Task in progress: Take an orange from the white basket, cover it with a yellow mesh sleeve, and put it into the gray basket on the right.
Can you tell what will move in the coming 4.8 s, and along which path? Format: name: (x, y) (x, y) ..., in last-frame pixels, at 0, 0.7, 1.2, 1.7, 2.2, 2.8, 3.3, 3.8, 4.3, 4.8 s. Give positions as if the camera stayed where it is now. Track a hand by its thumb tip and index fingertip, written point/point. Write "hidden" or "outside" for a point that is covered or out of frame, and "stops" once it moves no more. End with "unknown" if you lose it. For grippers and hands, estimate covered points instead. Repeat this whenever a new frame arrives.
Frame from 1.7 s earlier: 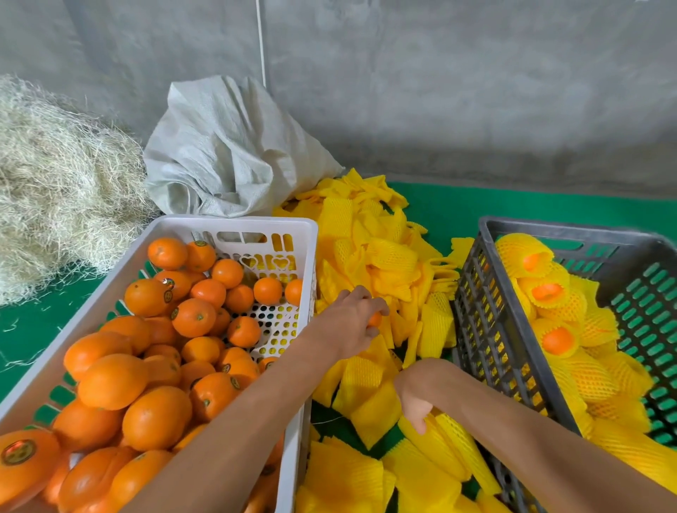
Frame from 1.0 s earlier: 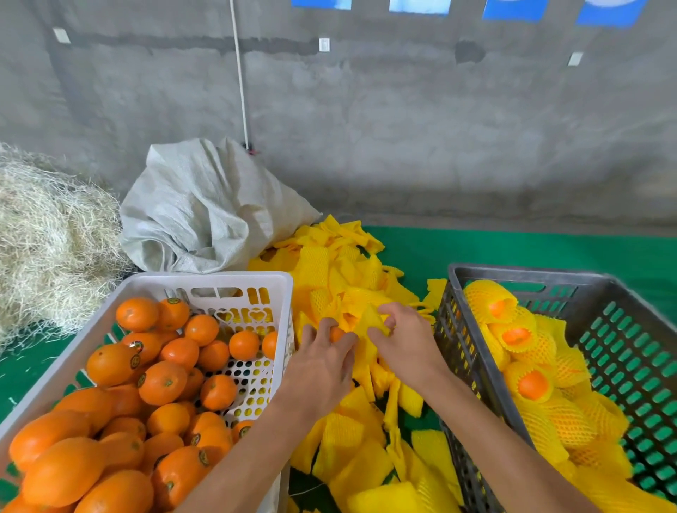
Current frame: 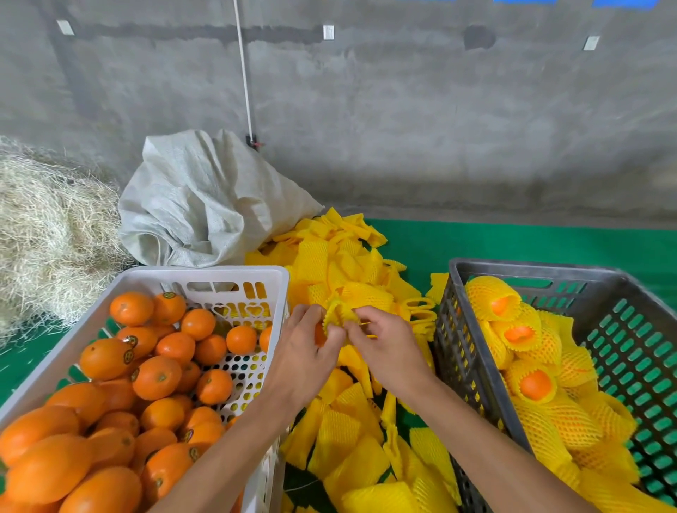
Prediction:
orange: (319, 333) (328, 356) (345, 372) (339, 362) (340, 309) (347, 324) (334, 330) (335, 337) (333, 334) (328, 328)
yellow mesh sleeve: (340, 314) (362, 326) (360, 331) (371, 333) (383, 318) (361, 340) (344, 346) (338, 329) (332, 313) (329, 317)
left hand: (337, 326)/(328, 338) (330, 321)/(334, 329) (370, 329)/(363, 324) (351, 311)/(373, 321) (352, 319)/(358, 314) (359, 326)/(354, 321) (359, 338)/(325, 313) (363, 337)/(325, 318) (334, 329)/(333, 310) (337, 316)/(319, 320)
right hand: (343, 321)/(340, 328) (373, 297)/(375, 310) (355, 297)/(372, 318) (368, 288)/(347, 303) (392, 281)/(398, 319) (369, 290)/(382, 322) (350, 305)/(361, 317) (345, 316)/(347, 311) (343, 329)/(348, 298) (353, 326)/(355, 321)

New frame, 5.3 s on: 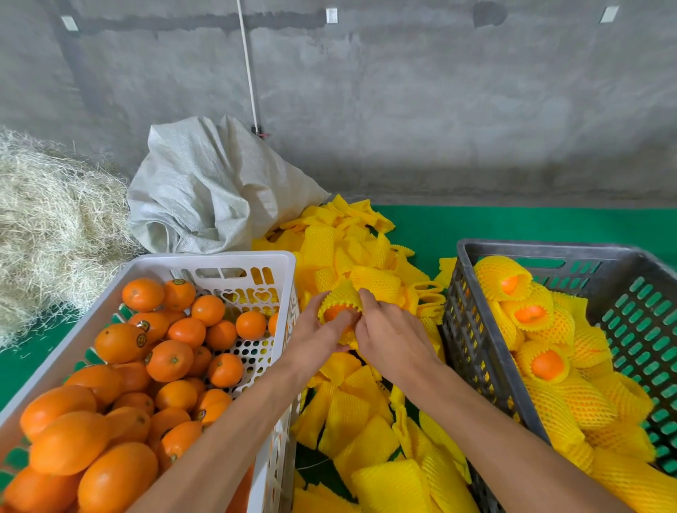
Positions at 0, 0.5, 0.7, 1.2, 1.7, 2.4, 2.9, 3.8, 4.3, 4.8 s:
orange: (340, 312) (334, 308) (366, 292) (488, 237) (581, 340) hidden hidden hidden hidden hidden
yellow mesh sleeve: (341, 299) (336, 297) (366, 287) (483, 236) (581, 340) hidden hidden hidden hidden hidden
yellow mesh sleeve: (389, 488) (389, 488) (389, 488) (389, 488) (389, 488) (389, 488) (375, 446) (360, 308) (364, 315) (359, 321)
left hand: (359, 312)/(334, 289) (347, 300)/(330, 288) (369, 335)/(350, 276) (372, 335)/(361, 291) (364, 331)/(357, 302) (361, 342)/(359, 337) (354, 324)/(351, 319) (356, 302)/(371, 303) (348, 311)/(355, 311) (344, 285)/(370, 292)
right hand: (361, 310)/(361, 276) (350, 303)/(352, 284) (354, 296)/(386, 274) (490, 258)/(500, 217) (499, 254)/(503, 222) (384, 442)/(383, 425) (362, 418)/(384, 419) (364, 301)/(365, 309) (376, 300)/(364, 299) (365, 273)/(348, 288)

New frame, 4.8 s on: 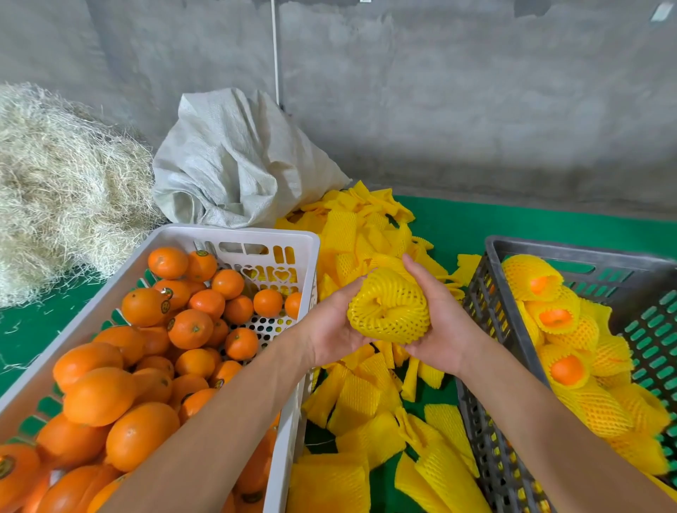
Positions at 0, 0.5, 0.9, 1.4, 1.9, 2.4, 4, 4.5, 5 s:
orange: (242, 344) (242, 344) (252, 323) (268, 292) (288, 252) (365, 282) (370, 283) (377, 285) (537, 248)
yellow mesh sleeve: (388, 307) (402, 309) (402, 312) (394, 316) (399, 298) (390, 282) (371, 279) (377, 282) (525, 242)
left hand: (374, 271)/(397, 280) (346, 262)/(346, 257) (278, 325)/(270, 312) (266, 355)/(262, 326) (309, 262)/(281, 226) (363, 271)/(365, 255) unknown
right hand: (397, 260)/(376, 274) (404, 269)/(414, 305) (377, 303)/(415, 325) (372, 308)/(409, 329) (385, 285)/(411, 313) (404, 265)/(387, 278) (354, 302)/(389, 259) (358, 303)/(383, 270) (505, 260)/(568, 249)

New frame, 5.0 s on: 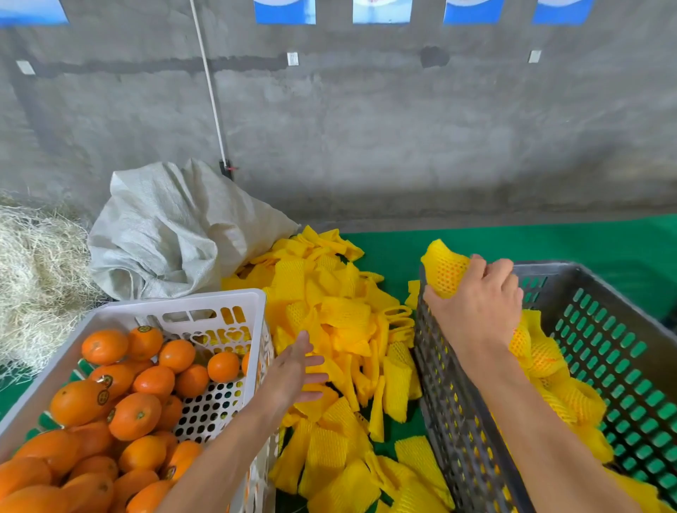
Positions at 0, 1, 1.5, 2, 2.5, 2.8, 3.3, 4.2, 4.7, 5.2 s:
orange: (452, 275) (586, 474) (586, 474) (586, 474) hidden hidden hidden hidden hidden hidden
yellow mesh sleeve: (446, 269) (587, 462) (587, 462) (587, 462) (587, 462) (587, 462) (587, 462) hidden hidden hidden
yellow mesh sleeve: outside outside outside outside (326, 352) (327, 347) (326, 342) (332, 349) (319, 337) (317, 340)
left hand: (302, 330)/(315, 343) (344, 399)/(347, 397) (327, 438)/(310, 441) (329, 404)/(317, 404) (318, 331)/(327, 329) (309, 321)/(335, 327) (318, 338)/(336, 351) (310, 327)/(331, 326) (219, 368)/(209, 338) (189, 402)/(172, 372)
right hand: (430, 289)/(477, 271) (357, 436)/(352, 391) outside outside/(315, 496) (318, 330)/(319, 335) (324, 327)/(326, 324) (319, 347)/(327, 324) (334, 315)/(321, 322) (336, 304)/(318, 314) (334, 304)/(313, 317)

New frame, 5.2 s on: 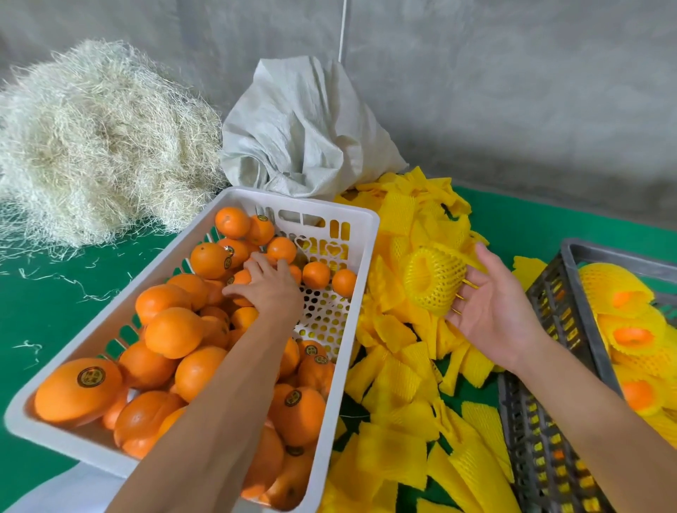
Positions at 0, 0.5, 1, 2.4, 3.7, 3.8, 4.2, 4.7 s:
orange: (243, 288) (363, 217) (441, 268) (441, 272) (441, 265) (441, 267) (444, 281) (434, 267)
yellow mesh sleeve: (436, 277) (441, 274) (473, 269) (437, 299) (432, 270) (435, 269) (435, 278) (426, 258)
left hand: (288, 293)/(278, 263) (383, 225)/(367, 196) (431, 253)/(435, 254) (429, 234)/(437, 246) (441, 265)/(412, 250) (441, 269)/(412, 248) (449, 283)/(411, 249) (429, 264)/(414, 255)
right hand: (471, 246)/(436, 253) (476, 245)/(444, 249) (494, 244)/(478, 247) (430, 274)/(435, 245) (451, 262)/(452, 260) (456, 257)/(448, 260) (467, 265)/(464, 285) (451, 264)/(453, 258)

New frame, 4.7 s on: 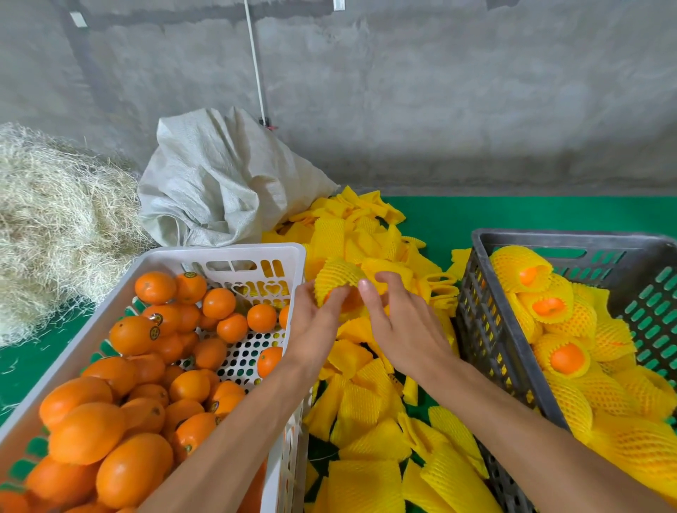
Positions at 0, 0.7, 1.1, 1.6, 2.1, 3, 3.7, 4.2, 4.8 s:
orange: (344, 293) (495, 233) hidden hidden hidden hidden hidden hidden hidden
yellow mesh sleeve: (341, 283) (491, 230) (593, 283) hidden hidden hidden hidden hidden hidden
orange: (262, 317) (262, 317) (262, 317) (262, 317) (262, 317) (262, 317) (262, 317) (263, 316) (261, 266)
yellow mesh sleeve: (355, 416) (355, 416) (355, 416) (355, 416) (359, 419) (355, 293) (368, 307) (380, 296) (378, 297)
left hand: (349, 287)/(338, 279) (378, 322)/(353, 285) (378, 326)/(356, 295) (369, 328)/(363, 300) (356, 399)/(356, 373) (352, 295)/(348, 283) (349, 286)/(374, 286) (269, 330)/(262, 307) (279, 270)/(244, 240)
right hand: (363, 285)/(373, 274) (467, 251)/(510, 212) (530, 233)/(544, 200) (389, 327)/(389, 290) (377, 423)/(366, 381) (358, 292)/(361, 290) (370, 273)/(361, 282) (388, 263)/(389, 268) (383, 267)/(380, 272)

